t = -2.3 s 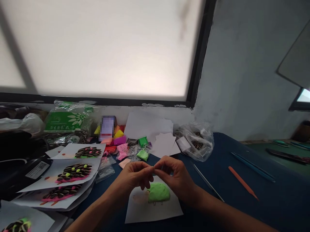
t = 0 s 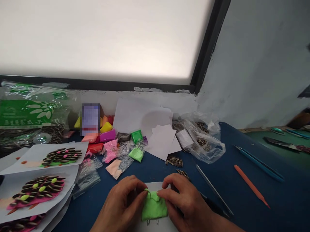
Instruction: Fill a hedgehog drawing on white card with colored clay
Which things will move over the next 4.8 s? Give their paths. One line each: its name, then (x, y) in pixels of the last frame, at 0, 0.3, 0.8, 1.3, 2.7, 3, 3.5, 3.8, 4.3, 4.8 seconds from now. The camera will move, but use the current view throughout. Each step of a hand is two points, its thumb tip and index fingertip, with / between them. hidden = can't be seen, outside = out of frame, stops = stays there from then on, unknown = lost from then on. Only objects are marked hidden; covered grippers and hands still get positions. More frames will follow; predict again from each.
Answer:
small piece of green clay: (152, 194) (149, 193) (148, 193) (149, 192) (150, 192) (148, 192) (148, 193) (147, 194) (148, 191) (143, 183)
left hand: (148, 190)/(147, 199) (147, 190)/(146, 198) (146, 190)/(146, 198) (147, 189)/(148, 196) (146, 187)/(145, 198) (145, 186)/(143, 198) (146, 187)/(144, 199) (146, 188)/(144, 200) (147, 186)/(148, 199) (142, 180)/(143, 186)
right hand: (169, 200)/(157, 197) (163, 215)/(159, 202) (166, 220)/(160, 206) (161, 222)/(154, 199) (159, 190)/(155, 195) (160, 197)/(154, 199) (168, 204)/(155, 200) (165, 207)/(151, 198) (154, 191)/(150, 194) (158, 192)/(153, 194)

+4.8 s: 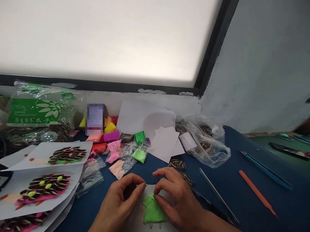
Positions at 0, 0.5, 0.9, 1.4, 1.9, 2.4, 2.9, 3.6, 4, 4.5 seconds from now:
left hand: (145, 182)/(145, 188) (141, 181)/(144, 178) (142, 181)/(144, 180) (137, 178)/(143, 178) (140, 181)/(147, 184) (140, 182)/(147, 185) (141, 184)/(148, 188) (140, 184)/(147, 185) (140, 184)/(146, 181) (140, 183)/(146, 183)
right hand: (160, 195)/(156, 197) (159, 199)/(153, 201) (159, 192)/(154, 197) (167, 199)/(157, 203) (165, 200)/(153, 197) (170, 198)/(155, 196) (168, 204)/(159, 198) (174, 210)/(163, 203) (180, 211)/(165, 201) (178, 211)/(165, 205)

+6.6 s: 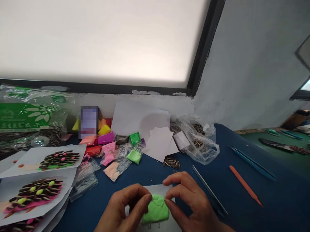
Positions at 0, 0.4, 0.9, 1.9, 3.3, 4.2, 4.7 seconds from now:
white card with green clay hedgehog: (153, 217) (153, 217) (153, 217) (152, 215) (152, 215) (154, 212) (147, 198)
left hand: (151, 191)/(149, 210) (132, 191)/(140, 193) (135, 181)/(136, 192) (142, 181)/(141, 188) (140, 180)/(146, 183) (139, 182)/(141, 188) (137, 174)/(140, 178)
right hand: (171, 196)/(168, 203) (171, 190)/(167, 196) (169, 190)/(168, 199) (167, 197)/(165, 206) (167, 204)/(168, 213) (174, 191)/(163, 186) (167, 176)/(161, 176)

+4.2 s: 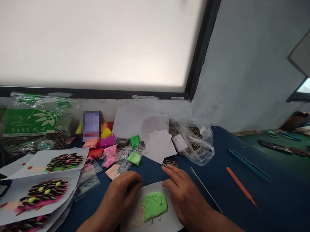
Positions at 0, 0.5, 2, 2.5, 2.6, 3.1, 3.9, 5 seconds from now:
white card with green clay hedgehog: (153, 211) (146, 198) stops
left hand: (139, 183)/(141, 189) (137, 175)/(140, 179) (135, 177)/(138, 183) (136, 178)/(139, 182) (136, 177)/(138, 182) (135, 177)/(139, 183) (136, 175)/(138, 182) (142, 178)/(145, 188)
right hand: (172, 191)/(161, 187) (166, 177)/(160, 177) (162, 192)/(154, 189) (165, 191)/(153, 188) (165, 191)/(153, 188) (149, 207)/(146, 190) (143, 198)/(141, 180) (139, 185)/(144, 184)

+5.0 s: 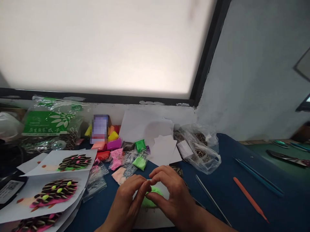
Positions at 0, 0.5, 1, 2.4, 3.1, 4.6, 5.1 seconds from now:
small piece of green clay: hidden hidden (156, 183) (152, 191) (152, 191) hidden hidden
left hand: (149, 183)/(151, 193) (150, 178)/(148, 196) (144, 182)/(147, 176) (145, 210)/(150, 184) (145, 211)/(151, 185) (147, 209)/(150, 180) (145, 209)/(149, 181)
right hand: (146, 190)/(151, 188) (150, 185)/(150, 186) (159, 181)/(158, 185) (160, 191)/(155, 193) (166, 194)/(153, 189) (151, 206)/(147, 188) (154, 202)/(151, 189)

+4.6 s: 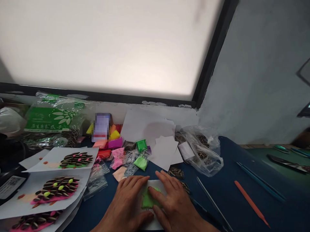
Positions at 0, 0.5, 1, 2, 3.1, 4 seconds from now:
right hand: (152, 207)/(148, 189) (155, 203)/(152, 189) (156, 204)/(154, 190) (161, 205)/(158, 194) (162, 204)/(160, 194) (161, 214)/(160, 198)

